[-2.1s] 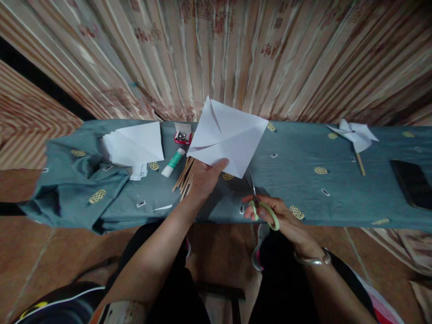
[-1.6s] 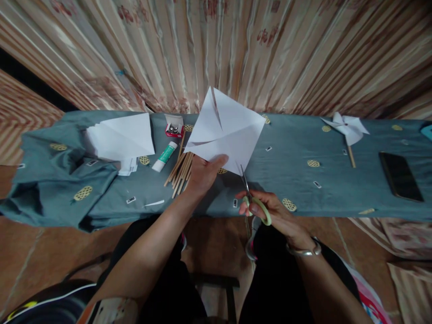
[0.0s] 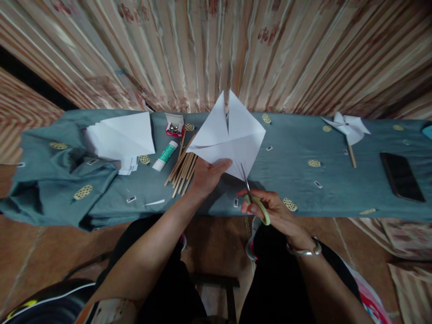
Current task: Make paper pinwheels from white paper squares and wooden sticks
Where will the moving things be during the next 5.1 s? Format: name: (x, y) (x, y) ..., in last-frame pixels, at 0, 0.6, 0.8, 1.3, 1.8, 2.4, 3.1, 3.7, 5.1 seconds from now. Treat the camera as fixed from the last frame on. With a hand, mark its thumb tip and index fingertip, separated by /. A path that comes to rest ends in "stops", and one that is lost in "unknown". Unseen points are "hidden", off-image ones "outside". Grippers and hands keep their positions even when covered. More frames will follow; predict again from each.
white paper square with diagonal slits: (229, 138) (227, 138) (227, 138) (232, 141) (232, 142) (235, 147) (237, 150) (240, 152) (228, 143)
left hand: (232, 159)/(228, 154) (231, 160)/(227, 153) (232, 160)/(228, 155) (234, 163)/(230, 156) (234, 163)/(230, 157) (238, 167)/(232, 161) (239, 170)/(234, 163) (241, 171)/(235, 165) (231, 162)/(225, 156)

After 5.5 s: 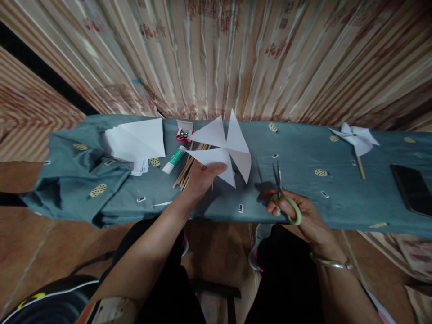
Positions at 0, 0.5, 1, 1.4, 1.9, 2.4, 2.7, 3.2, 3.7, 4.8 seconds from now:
white paper square with diagonal slits: (225, 150) (249, 174) (252, 172) (252, 166) (246, 159) (236, 138) (244, 144) stops
scissors with pale green handles: (281, 192) (298, 174) (289, 179) (289, 177) (273, 186) (258, 202) (259, 200) stops
left hand: (229, 166)/(223, 159) (239, 188)/(241, 178) (236, 176)/(242, 174) (262, 195)/(257, 178) (242, 177)/(238, 169) (237, 158)/(230, 150) (243, 165)/(238, 157) (243, 167)/(238, 155) (243, 168)/(239, 158) (240, 167)/(236, 161)
right hand: (276, 201)/(265, 198) (282, 180)/(282, 177) (269, 185)/(273, 179) (266, 181)/(272, 177) (259, 190)/(257, 191) (251, 208)/(246, 209) stops

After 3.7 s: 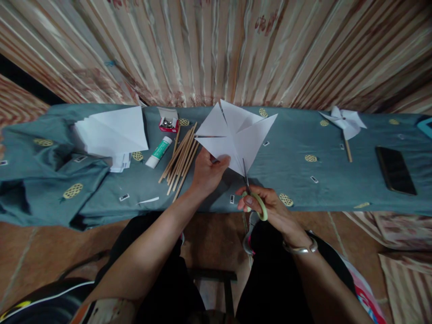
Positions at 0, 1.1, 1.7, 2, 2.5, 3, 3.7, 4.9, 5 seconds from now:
white paper square with diagonal slits: (232, 135) (231, 135) (236, 138) (235, 139) (239, 143) (239, 143) (242, 148) stops
left hand: (231, 157)/(226, 147) (228, 157)/(223, 151) (231, 161)/(225, 151) (231, 161)/(225, 151) (234, 166)/(228, 158) (233, 166)/(229, 157) (236, 170)/(232, 165) (235, 172)/(235, 166) (236, 172)/(235, 167)
right hand: (239, 200)/(237, 199) (239, 200)/(237, 200) (240, 198)/(238, 199) (239, 199)/(238, 197) (240, 196)/(241, 198) (237, 198)/(240, 199) (240, 195)/(241, 201) (238, 197)/(245, 202) (239, 196)/(245, 202)

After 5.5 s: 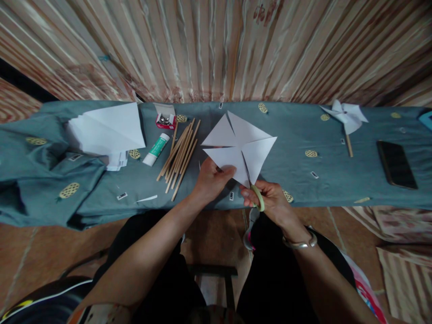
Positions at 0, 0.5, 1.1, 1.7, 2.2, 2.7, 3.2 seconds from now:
white paper square with diagonal slits: (239, 146) (225, 139) (230, 150) (228, 154) stops
scissors with pale green handles: (251, 184) (261, 188) (285, 166) (283, 168) (291, 164) stops
left hand: (234, 169)/(234, 163) (226, 158)/(222, 150) (233, 171)/(226, 161) (225, 178)/(233, 168) (233, 179)/(237, 167) stops
right hand: (239, 191)/(246, 200) (253, 200)/(252, 195) (286, 172)/(295, 168) (281, 174)/(289, 172) (291, 168)/(297, 166) (233, 149)/(248, 134) (250, 148)/(259, 134)

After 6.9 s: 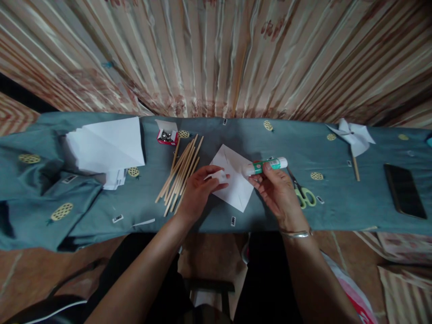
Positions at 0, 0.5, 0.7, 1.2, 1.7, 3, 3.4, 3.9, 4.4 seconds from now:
green and white glue stick: (266, 167) (250, 169) (250, 168) (248, 168) (244, 167) (242, 170) (246, 170) (249, 170) (248, 167)
translucent white glue stick cap: (220, 176) (229, 181) stops
left hand: (224, 178)/(222, 171) (230, 196)/(236, 186) (232, 196)/(237, 185) (232, 193)/(236, 187) (232, 194)/(236, 187) (230, 193)/(235, 186) (230, 194)/(237, 184) (231, 194)/(236, 186) (230, 195)/(235, 187)
right hand: (262, 163)/(255, 167) (239, 171)/(240, 169) (237, 172)/(239, 169) (234, 173)/(239, 170) (233, 171)/(238, 171) (231, 175)/(235, 174) (233, 176)/(238, 177) (235, 177)/(238, 174) (235, 174)/(240, 171)

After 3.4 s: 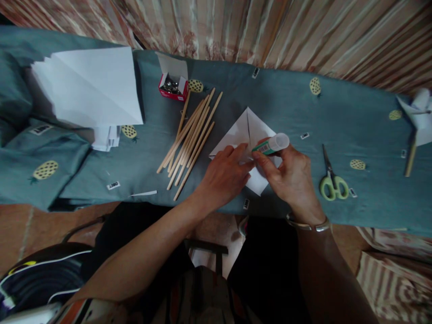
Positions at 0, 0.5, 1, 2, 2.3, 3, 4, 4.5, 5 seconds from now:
green and white glue stick: (269, 146) (273, 145) (274, 142) (304, 135) (308, 137) (281, 149) (263, 153) (148, 120) (143, 136)
translucent white glue stick cap: (244, 157) (244, 158) (244, 158) (244, 159) (240, 158) (240, 157) (234, 159) (131, 131) (124, 153)
left hand: (245, 173)/(256, 161) (247, 173)/(253, 164) (246, 174)/(252, 165) (246, 174)/(254, 168) (242, 170)/(251, 146) (239, 167)/(254, 149) (250, 166)/(256, 149) (145, 132)/(142, 120) (219, 182)/(224, 168)
right hand: (256, 151)/(260, 153) (258, 152)/(260, 149) (258, 148)/(262, 146) (292, 133)/(286, 138) (307, 133)/(295, 135) (269, 152)/(268, 147) (245, 159)/(247, 154) (273, 166)/(269, 157) (280, 178)/(267, 167)

